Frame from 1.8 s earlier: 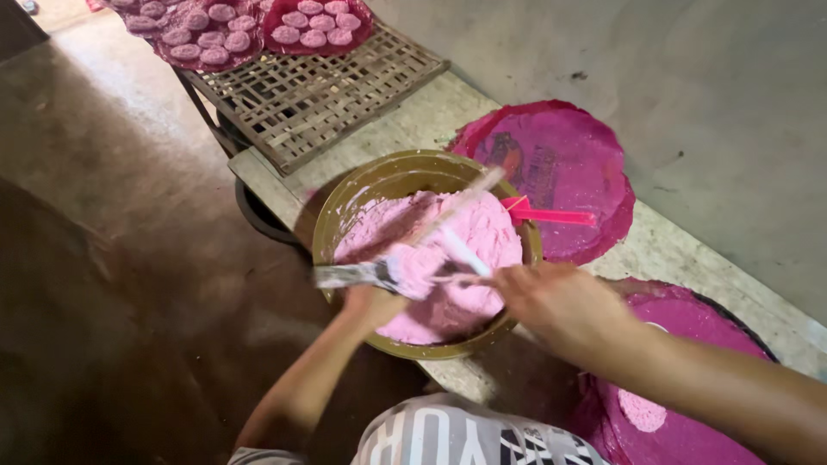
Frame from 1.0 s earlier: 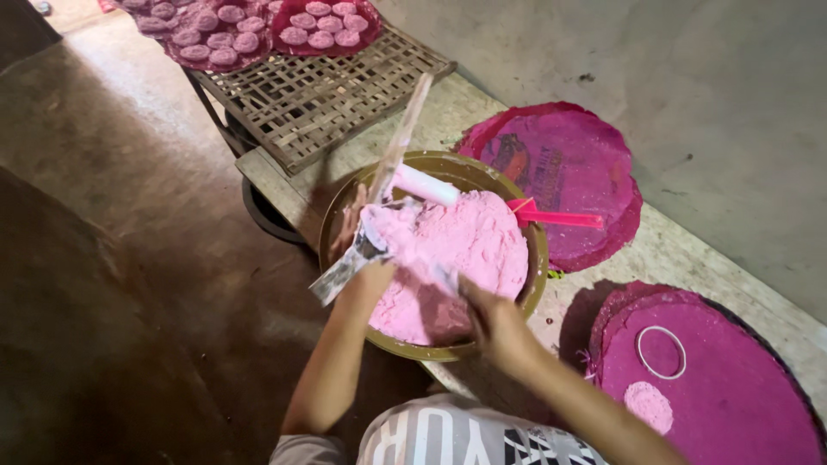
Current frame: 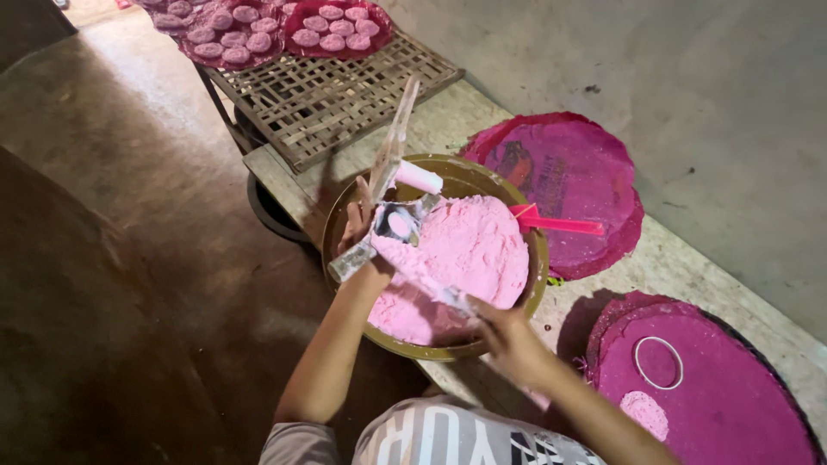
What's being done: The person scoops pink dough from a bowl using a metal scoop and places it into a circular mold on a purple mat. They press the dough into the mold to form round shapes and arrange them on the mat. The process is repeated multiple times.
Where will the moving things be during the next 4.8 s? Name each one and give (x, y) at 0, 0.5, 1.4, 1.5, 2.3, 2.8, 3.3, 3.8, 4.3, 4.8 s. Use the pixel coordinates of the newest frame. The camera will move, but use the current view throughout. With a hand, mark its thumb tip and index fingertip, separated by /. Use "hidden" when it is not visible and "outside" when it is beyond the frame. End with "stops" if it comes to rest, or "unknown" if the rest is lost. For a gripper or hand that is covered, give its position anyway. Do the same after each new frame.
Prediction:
dough press base with brass barrel: (390, 229) (404, 257) (380, 277) (404, 278) (371, 243) (361, 238) (365, 239) (386, 234) (437, 280) (563, 389)
wooden press plunger with white piston: (388, 161) (440, 191) (428, 223) (455, 232) (384, 173) (410, 170) (398, 153) (419, 153) (511, 196) outside
long flat dough spatula: (459, 304) (518, 259) (516, 283) (519, 270) (471, 303) (522, 260) (506, 240) (460, 248) (463, 251) (467, 254)
left hand: (406, 228)/(385, 190) (390, 231)/(395, 183) (417, 284)/(419, 271) (431, 290)/(422, 257) (397, 231)/(382, 198) (389, 251)/(390, 236) (389, 266)/(391, 230) (410, 259)/(412, 243) (442, 316)/(464, 301) (581, 444)/(584, 398)
right hand: (482, 324)/(467, 292) (533, 274)/(515, 252) (548, 307)/(518, 274) (506, 295)/(487, 271) (493, 319)/(479, 294) (534, 278)/(522, 260) (512, 253)/(502, 234) (467, 265)/(464, 240) (527, 279)/(561, 207) outside/(712, 461)

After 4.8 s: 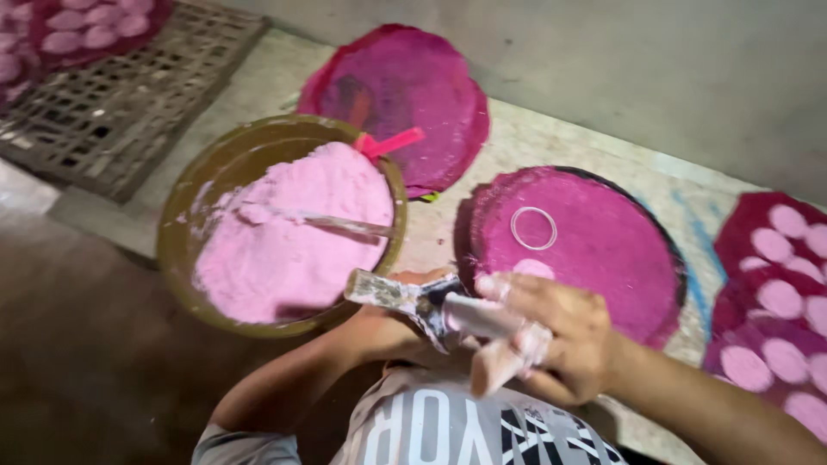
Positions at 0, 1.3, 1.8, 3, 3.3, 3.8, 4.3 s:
dough press base with brass barrel: (429, 307) (685, 276) (638, 293) (550, 239) (552, 223) (549, 244) (549, 229)
wooden press plunger with white piston: (507, 346) (742, 309) (695, 323) (574, 228) (583, 221) (576, 236) (576, 225)
white ring mold: (534, 229) (536, 254) (542, 263) (538, 254) stops
left hand: (455, 347)/(450, 306) (509, 279)/(521, 249) (538, 299)/(555, 278) (490, 174)/(506, 174) (503, 159)/(521, 163) (503, 174)/(516, 177) (505, 163)/(518, 167)
right hand: (520, 355)/(504, 321) (675, 368)/(671, 321) (647, 386)/(649, 367) (606, 237)/(601, 290) (610, 238)/(611, 270) (605, 249)/(603, 293) (601, 243)/(595, 269)

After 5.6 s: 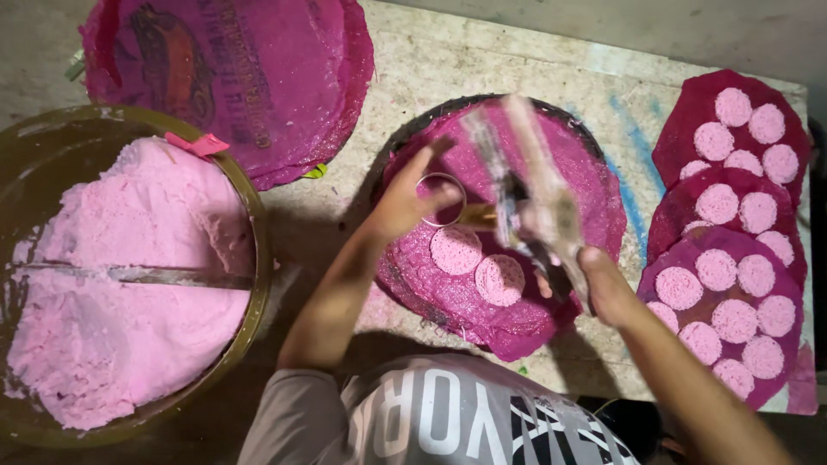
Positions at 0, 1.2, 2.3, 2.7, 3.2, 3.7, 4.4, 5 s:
dough press base with brass barrel: (513, 209) (416, 185) (444, 173) (592, 188) (620, 251) outside (173, 454) outside
wooden press plunger with white piston: (553, 209) (446, 170) (471, 163) (621, 182) (660, 251) outside (280, 335) outside
long flat dough spatula: (145, 275) (145, 275) (145, 275) (145, 275) (145, 275) (145, 275) (178, 253) (207, 234)
white ring mold: (439, 200) (430, 204) (430, 204) (442, 206) (465, 188) stops
left hand: (455, 177)/(454, 145) (323, 91)/(353, 115) (390, 135)/(413, 131) (432, 239)/(452, 170) (539, 257)/(564, 186) outside/(475, 451) (238, 464)/(264, 439) (44, 378)/(32, 376)
right hand: (584, 248)/(536, 269) (475, 180)/(481, 201) (506, 186)/(491, 207) (636, 250)/(577, 247) (639, 326)/(615, 308) outside (236, 356)/(206, 372) (192, 291)/(147, 274)

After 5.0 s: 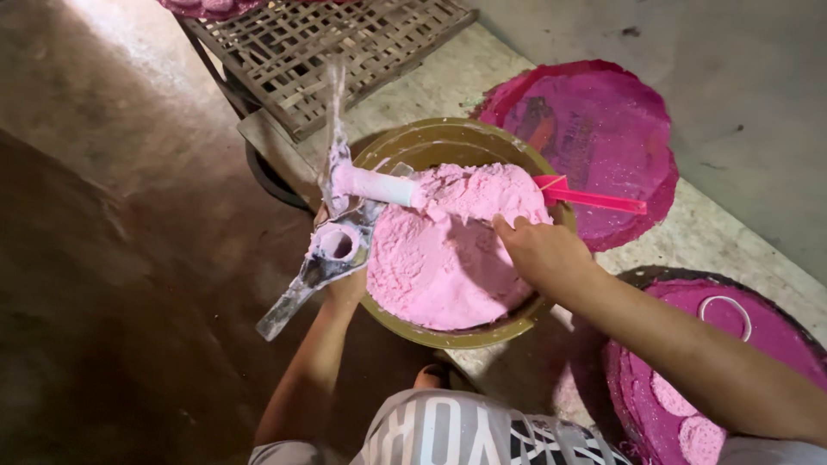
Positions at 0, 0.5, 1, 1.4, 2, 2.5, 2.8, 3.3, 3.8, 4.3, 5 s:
dough press base with brass barrel: (333, 245) (341, 230) (417, 247) (405, 246) (391, 254) (375, 240) (418, 262) (422, 270) (409, 253) (390, 254) (368, 228)
wooden press plunger with white piston: (341, 174) (348, 160) (470, 184) (457, 192) (446, 189) (432, 166) (480, 206) (479, 212) (471, 179) (454, 175) (390, 128)
long flat dough spatula: (488, 225) (471, 285) (558, 232) (520, 257) (540, 260) (550, 252) (528, 267) (526, 281) (552, 259) (560, 250) (456, 255)
left hand: (369, 243)/(358, 237) (381, 235)/(359, 213) (448, 252)/(439, 183) (430, 263)/(421, 245) (435, 258)/(435, 220) (424, 243)/(427, 223) (430, 262)/(439, 249) (442, 262)/(446, 222) (448, 251)/(443, 205) (429, 251)/(413, 195) (396, 215)/(391, 203)
right hand: (520, 249)/(503, 221) (512, 311)/(484, 281) (584, 246)/(568, 221) (578, 298)/(540, 260) (584, 295)/(553, 250) (619, 303)/(583, 241) (522, 289)/(511, 261) (511, 293)/(502, 270) (543, 286)/(523, 257) (595, 290)/(552, 250) (481, 292)/(462, 251)

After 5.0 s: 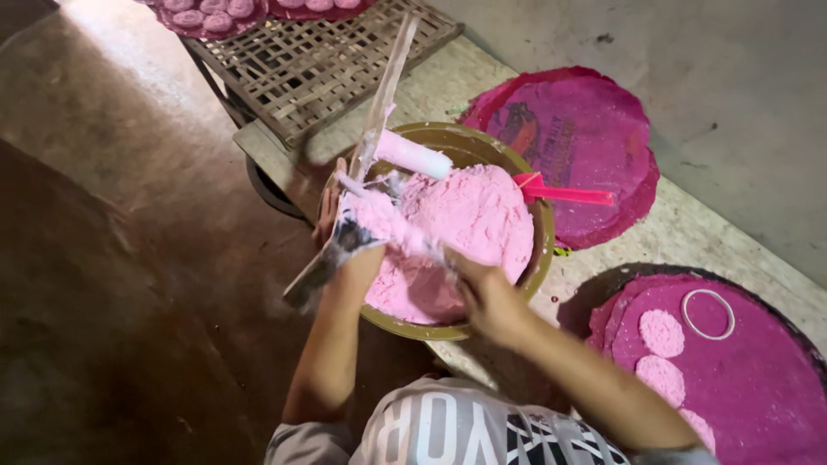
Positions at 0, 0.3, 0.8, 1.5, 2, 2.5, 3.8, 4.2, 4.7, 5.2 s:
dough press base with brass barrel: (354, 232) (364, 232) (377, 229) (497, 304) (534, 365) (708, 370) outside (728, 361) (732, 325) (711, 316)
wooden press plunger with white piston: (372, 136) (354, 128) (387, 134) (614, 250) (581, 386) (772, 417) outside (812, 402) (787, 327) (748, 317)
long flat dough spatula: (442, 256) (466, 244) (464, 257) (447, 262) (434, 266) stops
white ring mold: (708, 314) (708, 314) (708, 314) (708, 314) (708, 314) (708, 314) (663, 332) (698, 322) (693, 312) (693, 312)
round purple mesh mat on black tray: (717, 375) (717, 375) (717, 375) (717, 375) (717, 375) (717, 375) (749, 362) (773, 331) stops
left hand: (381, 219)/(375, 207) (384, 220)/(369, 194) (394, 216)/(351, 152) (496, 343)/(518, 331) (546, 415)/(576, 387) (677, 377)/(742, 356) (649, 350)/(682, 290) (740, 288)/(737, 273) (698, 226)/(720, 228) (663, 226)/(681, 233)
right hand: (465, 288)/(445, 249) (483, 272)/(466, 246) (481, 276)/(465, 249) (610, 252)/(620, 194) (588, 408)/(605, 368) outside/(715, 438) outside outside/(722, 422) outside/(765, 400) (787, 347)/(766, 405)

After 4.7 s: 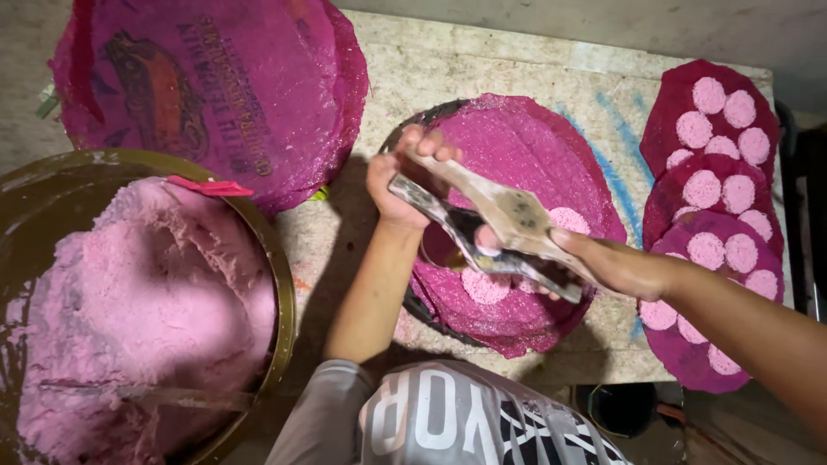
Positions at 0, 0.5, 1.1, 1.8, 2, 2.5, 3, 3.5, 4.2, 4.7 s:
dough press base with brass barrel: (476, 243) (457, 241) (440, 227) (442, 208) (467, 188) (585, 205) (513, 195) (428, 175) (425, 173) (441, 166)
wooden press plunger with white piston: (517, 217) (486, 221) (473, 216) (475, 205) (516, 197) (638, 212) (555, 195) (462, 164) (451, 158) (463, 149)
white ring mold: (443, 243) (443, 243) (443, 243) (443, 243) (443, 243) (443, 216) (439, 189) stops
left hand: (389, 157)/(411, 144) (366, 164)/(389, 157) (359, 134)/(382, 143) (366, 124)/(396, 126) (409, 162)/(419, 131) (439, 248)/(429, 165) (455, 166)/(444, 143) (330, 89)/(362, 110) (324, 83)/(354, 109) (347, 79)/(372, 102)
right hand: (562, 232)/(537, 274) (525, 237)/(536, 288) (507, 239)/(500, 260) (508, 224)/(504, 214) (556, 238)/(513, 229) (656, 269)/(591, 233) (581, 235)/(540, 251) (496, 177)/(511, 217) (480, 176)/(487, 188) (499, 165)/(511, 194)

